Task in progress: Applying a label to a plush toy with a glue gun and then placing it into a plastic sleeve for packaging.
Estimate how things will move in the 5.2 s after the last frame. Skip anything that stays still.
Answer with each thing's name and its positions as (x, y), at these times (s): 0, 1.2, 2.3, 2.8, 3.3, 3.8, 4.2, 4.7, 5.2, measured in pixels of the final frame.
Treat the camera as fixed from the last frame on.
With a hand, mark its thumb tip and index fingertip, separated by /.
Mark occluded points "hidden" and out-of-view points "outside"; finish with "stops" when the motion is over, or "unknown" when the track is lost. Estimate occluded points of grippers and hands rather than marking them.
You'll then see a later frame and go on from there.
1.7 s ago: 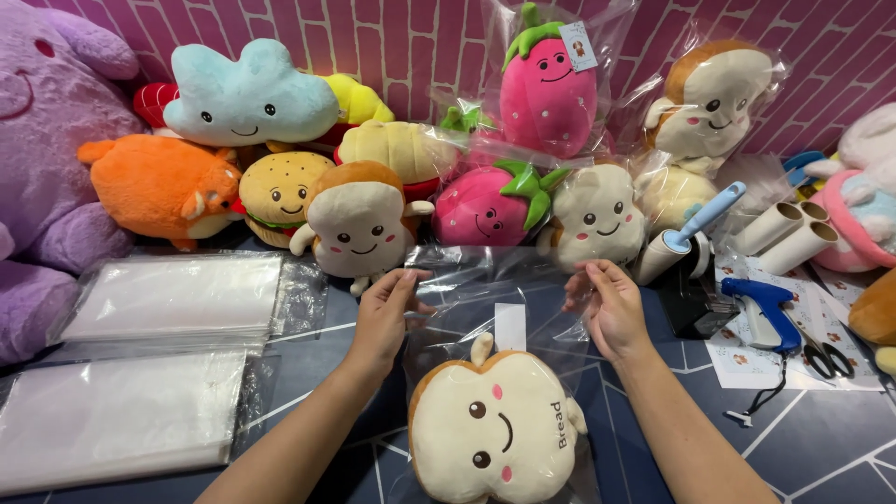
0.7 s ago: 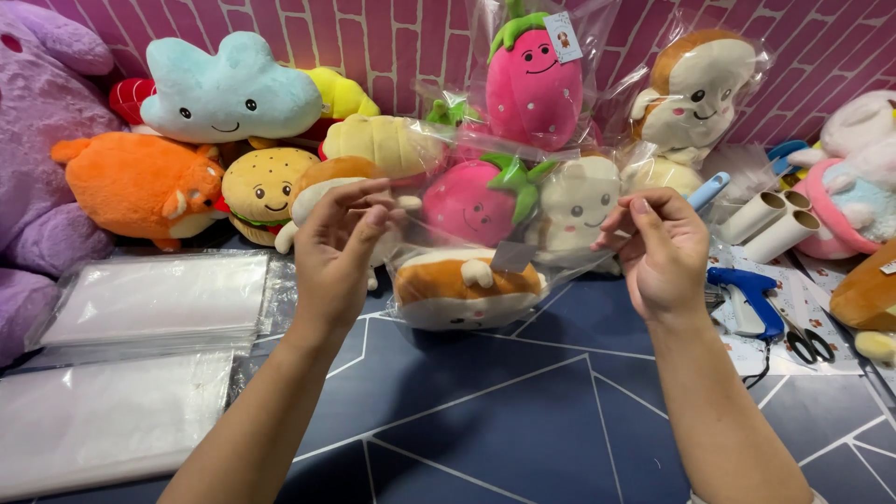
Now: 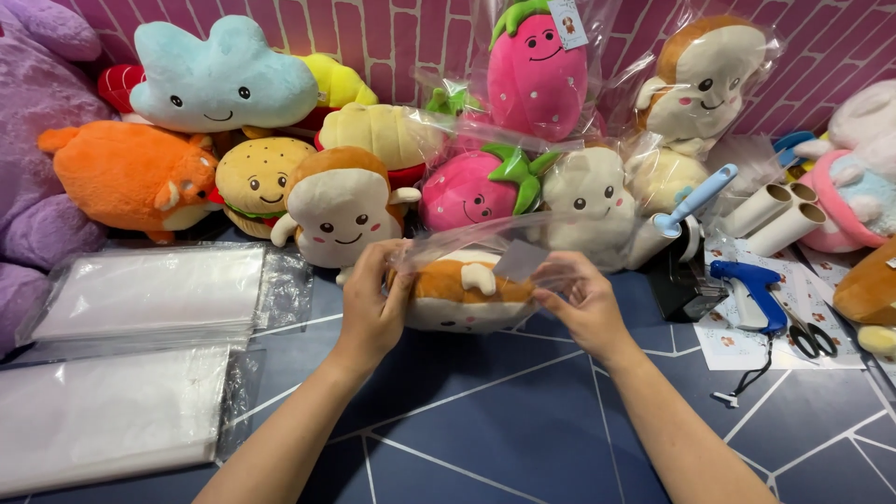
bread plush toy in clear plastic sleeve: (469, 290) (400, 378) (426, 350) (425, 349) (425, 349) (430, 352) (428, 348) (426, 350) (438, 359)
left hand: (412, 257)/(407, 259) (287, 353)/(296, 354) (366, 308)/(342, 283) (365, 308)/(344, 282) (362, 308)/(343, 281) (366, 310)/(345, 281) (364, 312)/(338, 283) (363, 313)/(341, 284) (359, 314)/(355, 275)
right hand: (533, 295)/(543, 254) (558, 305)/(545, 308) (591, 305)/(591, 314) (560, 336)/(538, 337) (506, 365)/(501, 362) (512, 387)/(508, 387) (504, 372)/(501, 371) (498, 379)/(498, 383) (538, 341)/(534, 341)

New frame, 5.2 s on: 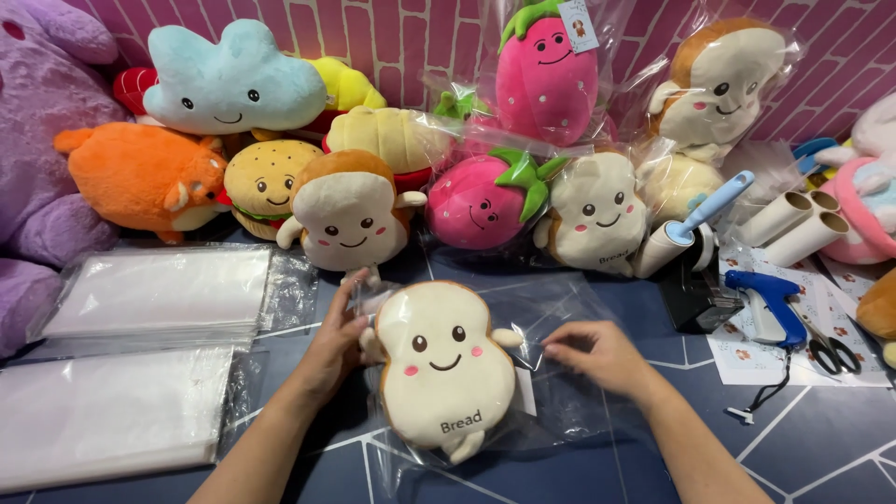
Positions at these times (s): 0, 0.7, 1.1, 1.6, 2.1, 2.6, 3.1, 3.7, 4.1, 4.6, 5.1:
bread plush toy in clear plastic sleeve: (448, 364) (490, 435) (490, 431) (474, 346) (472, 329) (464, 314) (484, 291) (486, 272) (483, 276) (475, 275) (476, 271)
left hand: (369, 317)/(366, 277) (400, 342)/(410, 345) (411, 364)/(411, 368) (386, 309)/(388, 312) (403, 294)/(394, 264) (391, 225)/(395, 219) (396, 200)/(404, 199) (394, 169)/(402, 179) (386, 185)/(357, 131) (374, 177)/(353, 136) (375, 176)/(379, 170)
right hand: (550, 349)/(546, 348) (607, 294)/(589, 334) (562, 345)/(566, 362) (616, 303)/(602, 313) (613, 275)/(600, 272) (616, 233)/(597, 234) (638, 197)/(621, 203) (651, 189)/(640, 189) (650, 205)/(657, 178) (658, 195)/(671, 187) (665, 196)/(672, 193)

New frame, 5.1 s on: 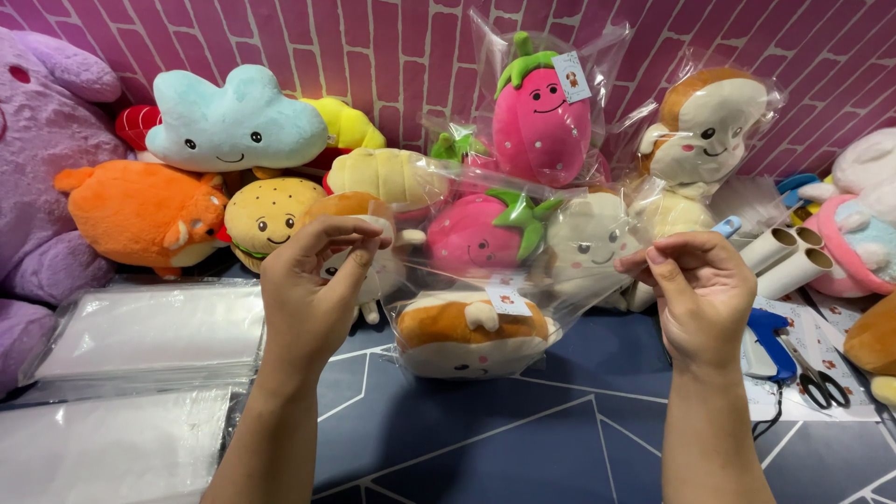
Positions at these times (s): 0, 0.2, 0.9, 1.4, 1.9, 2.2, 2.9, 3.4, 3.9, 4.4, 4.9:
left hand: (373, 237)/(377, 231) (385, 250)/(394, 236) (384, 247)/(394, 232) (401, 263)/(408, 235) (398, 259)/(400, 250) (388, 252)/(392, 246) (382, 243)/(364, 238) (378, 241)/(360, 229) (365, 227)/(338, 205) (371, 238)/(349, 194) (384, 251)/(391, 234)
right hand: (652, 250)/(659, 247) (652, 250)/(652, 245) (641, 260)/(647, 246) (631, 277)/(647, 243) (637, 266)/(641, 262) (639, 277)/(645, 269) (647, 250)/(660, 250) (631, 259)/(634, 254) (624, 260)/(636, 260) (627, 256)/(637, 256) (630, 254)/(639, 256)

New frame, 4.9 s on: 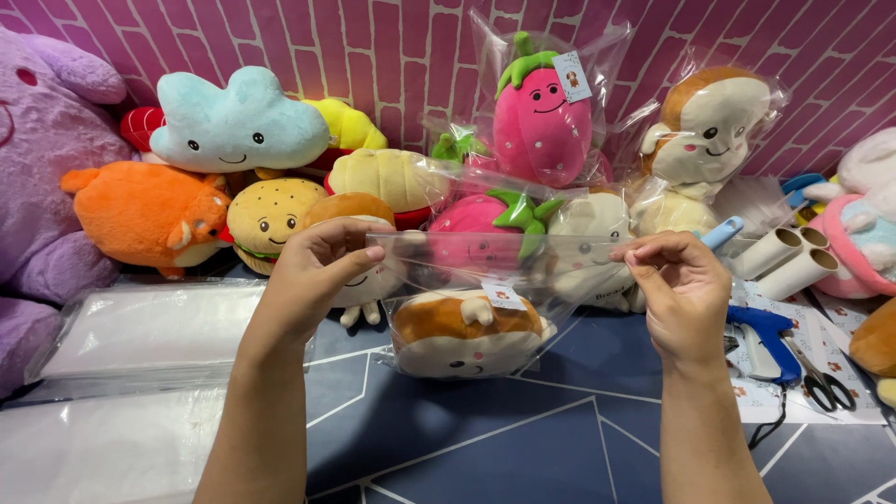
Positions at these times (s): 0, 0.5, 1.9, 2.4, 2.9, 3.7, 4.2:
bread plush toy in clear plastic sleeve: (468, 330) (472, 327) (474, 329) (470, 326) (473, 328) (480, 329) (486, 327)
left hand: (384, 249)/(392, 232) (381, 232)/(384, 235) (388, 253)/(397, 234) (376, 246)/(357, 236) (376, 245)/(348, 234) (396, 281)/(390, 207) (376, 253)/(393, 217)
right hand: (631, 252)/(641, 254) (638, 248)/(642, 257) (605, 276)/(616, 246) (614, 257)/(610, 252) (614, 257)/(605, 255) (619, 255)/(609, 251) (627, 255)/(617, 250)

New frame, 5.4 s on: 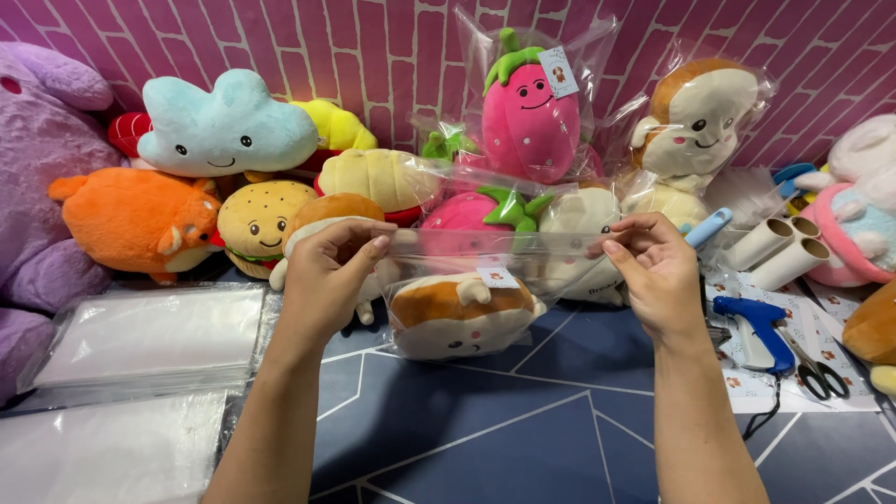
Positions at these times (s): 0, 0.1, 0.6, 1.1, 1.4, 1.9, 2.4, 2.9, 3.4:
left hand: (386, 238)/(392, 228) (386, 240)/(388, 222) (387, 238)/(369, 214) (377, 243)/(396, 227) (399, 275)/(397, 231) (388, 254)/(401, 237) (393, 245)/(400, 227) (390, 248)/(381, 229) (379, 244)/(359, 202)
right hand: (606, 240)/(614, 225) (604, 240)/(609, 227) (600, 247)/(616, 242) (600, 257)/(588, 250) (583, 273)/(584, 247) (595, 249)/(594, 242) (602, 250)/(607, 224) (606, 256)/(579, 254) (561, 288)/(551, 258)

